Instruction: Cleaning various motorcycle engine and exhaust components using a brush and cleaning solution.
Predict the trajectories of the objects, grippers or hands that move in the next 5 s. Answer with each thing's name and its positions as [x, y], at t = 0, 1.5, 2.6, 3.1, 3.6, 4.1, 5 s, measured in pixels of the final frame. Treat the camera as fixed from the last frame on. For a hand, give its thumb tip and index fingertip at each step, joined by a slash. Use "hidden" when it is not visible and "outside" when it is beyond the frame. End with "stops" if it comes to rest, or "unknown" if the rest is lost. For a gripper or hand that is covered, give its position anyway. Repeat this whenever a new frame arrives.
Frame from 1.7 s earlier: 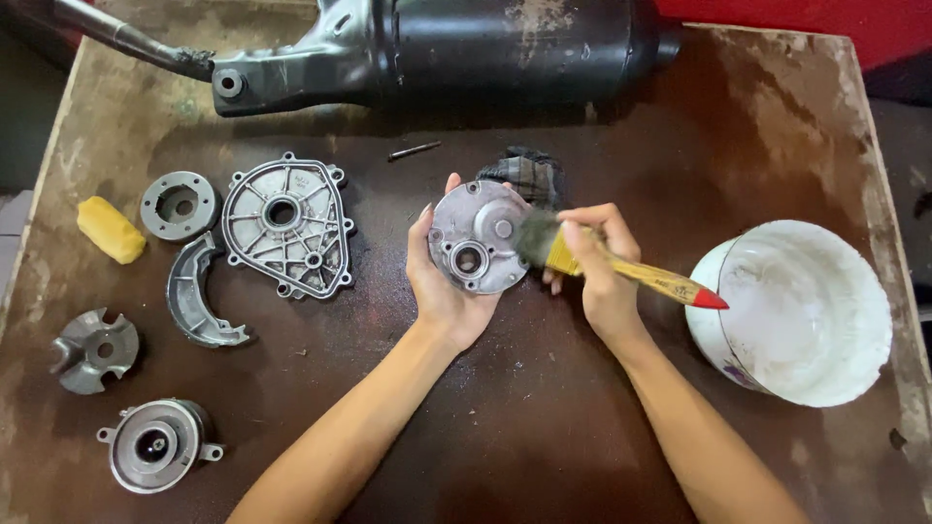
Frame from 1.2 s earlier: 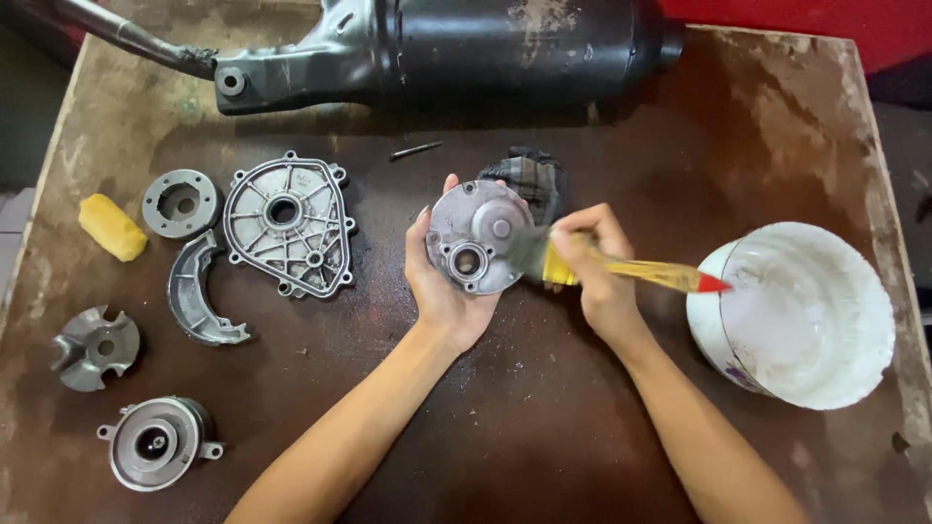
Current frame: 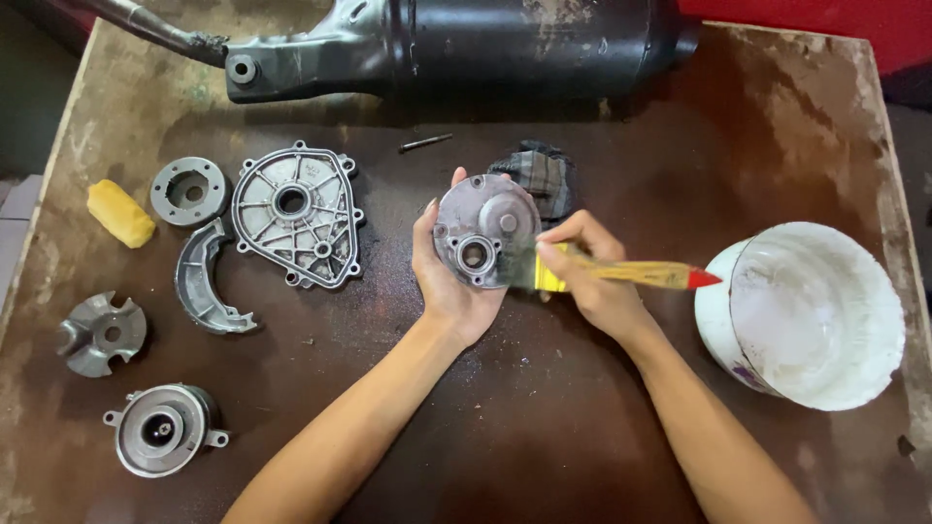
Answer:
left hand: [429, 202]/[464, 166] [431, 207]/[466, 170] [425, 206]/[461, 172] [447, 207]/[476, 170] [436, 207]/[466, 169] [421, 207]/[456, 167] [428, 204]/[460, 170]

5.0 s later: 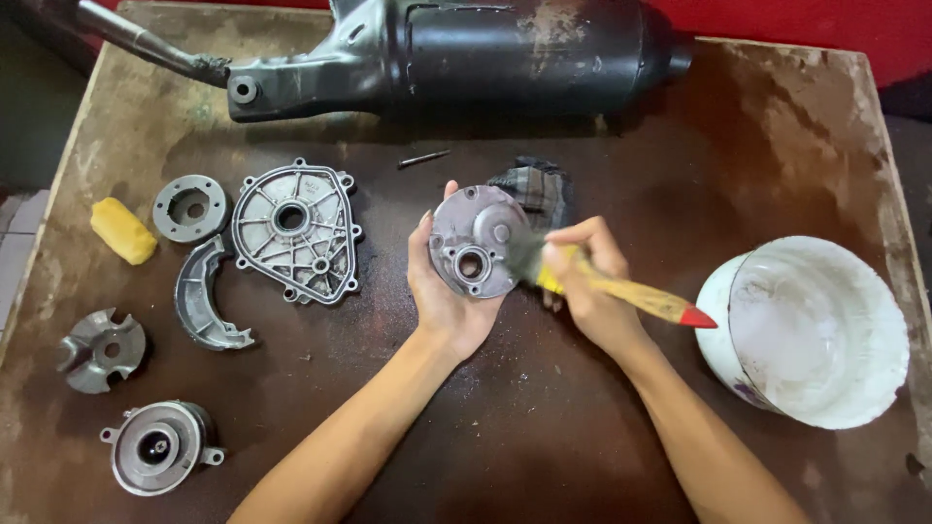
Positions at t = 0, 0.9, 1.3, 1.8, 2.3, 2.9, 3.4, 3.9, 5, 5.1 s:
yellow paintbrush with red tip: [606, 285] [595, 298] [608, 285] [596, 294] [600, 296] [595, 294] [605, 283] [613, 276] [614, 282] [595, 301]

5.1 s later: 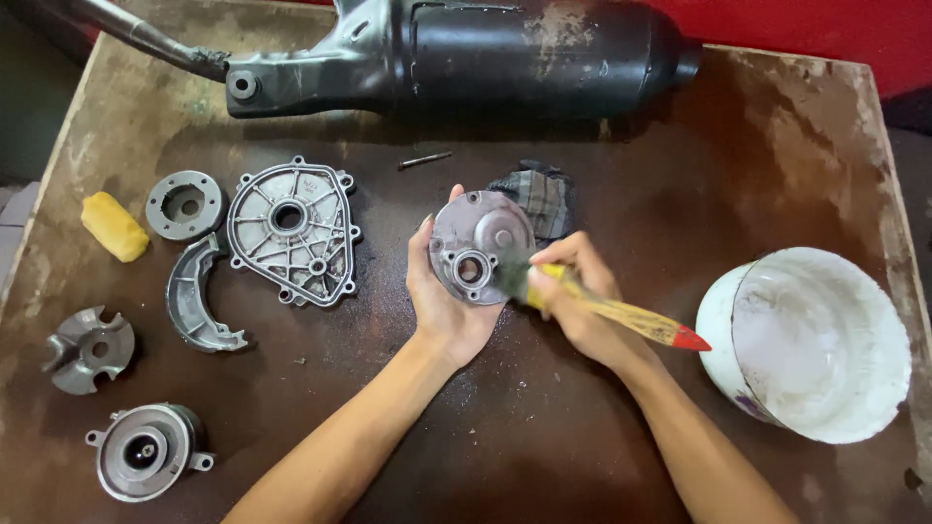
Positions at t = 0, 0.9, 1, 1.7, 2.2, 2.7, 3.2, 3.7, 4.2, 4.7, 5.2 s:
yellow paintbrush with red tip: [597, 306] [599, 299] [612, 291] [594, 302] [601, 298] [616, 285] [611, 283] [597, 291] [609, 293] [616, 281] [624, 270]
right hand: [542, 270]/[547, 262] [545, 270]/[547, 259] [546, 262]/[549, 251] [540, 271]/[541, 259] [548, 264]/[551, 256] [552, 257]/[558, 253] [550, 264]/[554, 260] [546, 268]/[548, 266] [558, 253]/[561, 247] stops

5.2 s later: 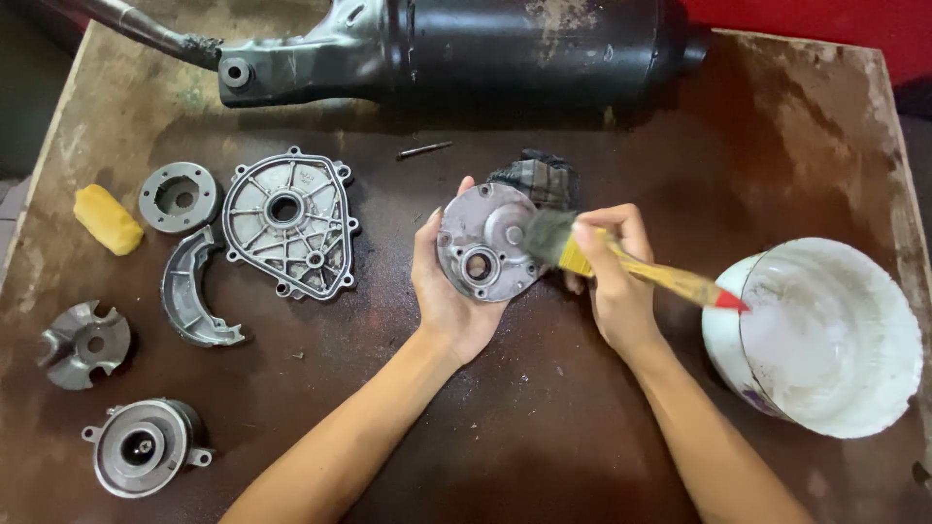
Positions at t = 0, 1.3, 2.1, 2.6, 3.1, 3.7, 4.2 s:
yellow paintbrush with red tip: [629, 266] [606, 289] [602, 299] [622, 280] [614, 283] [616, 284] [599, 292]
right hand: [564, 242]/[566, 238] [551, 258]/[556, 252] [546, 264]/[550, 258] [560, 250]/[563, 246] [547, 261]/[551, 260] [548, 260]/[552, 253] [541, 271]/[544, 264]

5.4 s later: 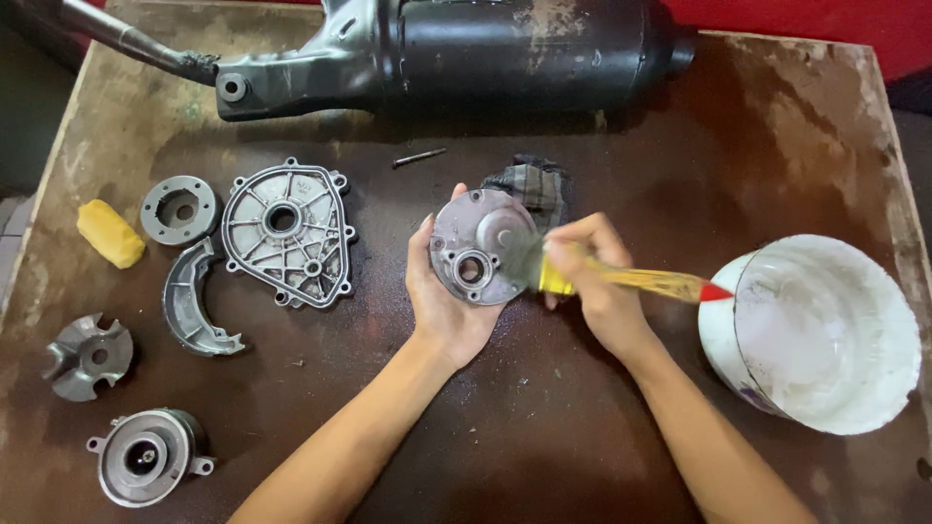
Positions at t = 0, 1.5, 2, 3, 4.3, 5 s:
yellow paintbrush with red tip: [612, 277] [622, 273] [610, 282] [602, 298] [617, 279] [601, 294]

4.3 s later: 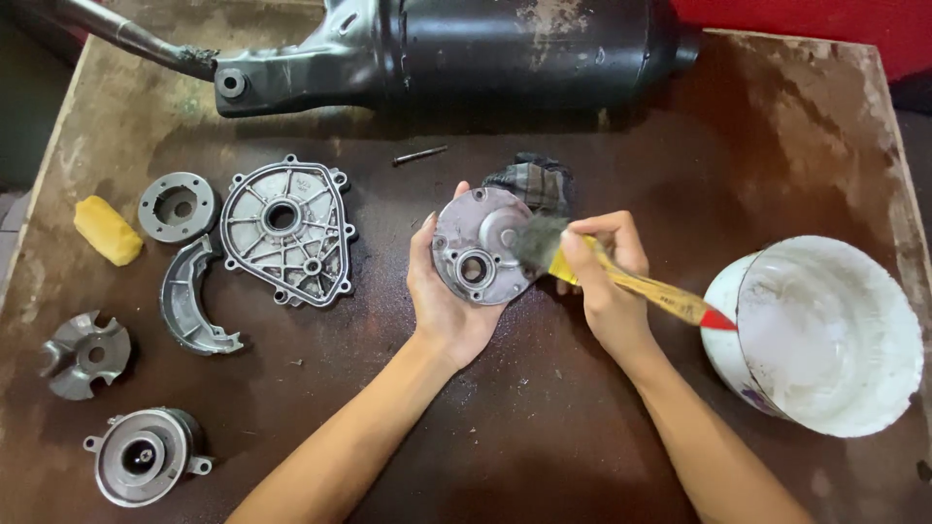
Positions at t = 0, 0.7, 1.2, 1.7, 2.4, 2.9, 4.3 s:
yellow paintbrush with red tip: [620, 278] [604, 293] [613, 286] [615, 284] [613, 288] [618, 278] [604, 282]

